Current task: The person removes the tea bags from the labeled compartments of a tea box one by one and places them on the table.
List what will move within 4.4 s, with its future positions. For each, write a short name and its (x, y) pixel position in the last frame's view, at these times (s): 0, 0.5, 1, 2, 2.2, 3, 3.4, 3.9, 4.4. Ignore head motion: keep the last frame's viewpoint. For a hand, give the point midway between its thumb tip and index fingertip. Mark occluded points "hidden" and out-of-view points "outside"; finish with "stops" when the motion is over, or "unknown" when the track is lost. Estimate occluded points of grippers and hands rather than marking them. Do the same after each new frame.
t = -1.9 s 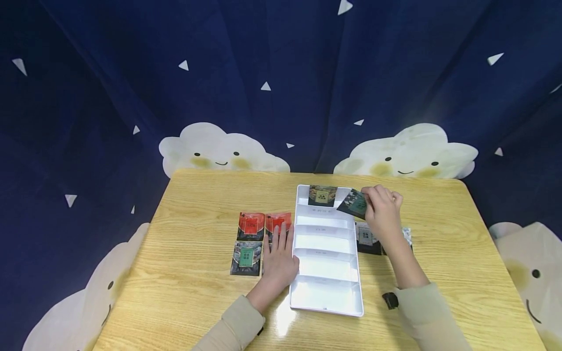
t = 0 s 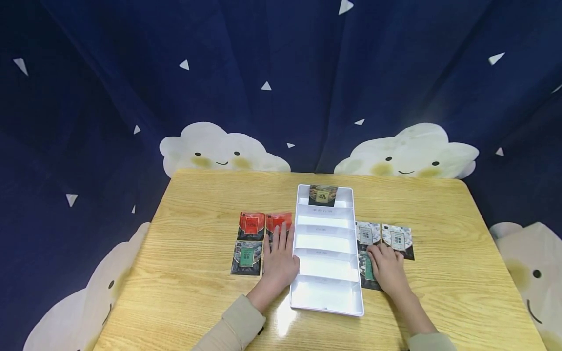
right hand: (370, 252) (366, 253) (366, 254) (370, 237) (364, 225) (333, 193) (325, 187) (322, 188) (321, 190)

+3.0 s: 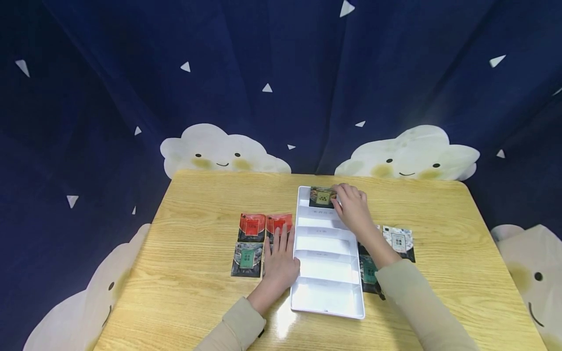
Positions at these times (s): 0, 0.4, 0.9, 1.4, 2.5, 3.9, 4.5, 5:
yellow-label tea bag: (322, 198) (322, 198) (319, 197) (319, 198) (324, 199) (397, 239) (409, 274) hidden
right hand: (334, 194) (326, 189) (322, 190) (322, 191) (330, 191) (404, 222) (413, 256) unknown

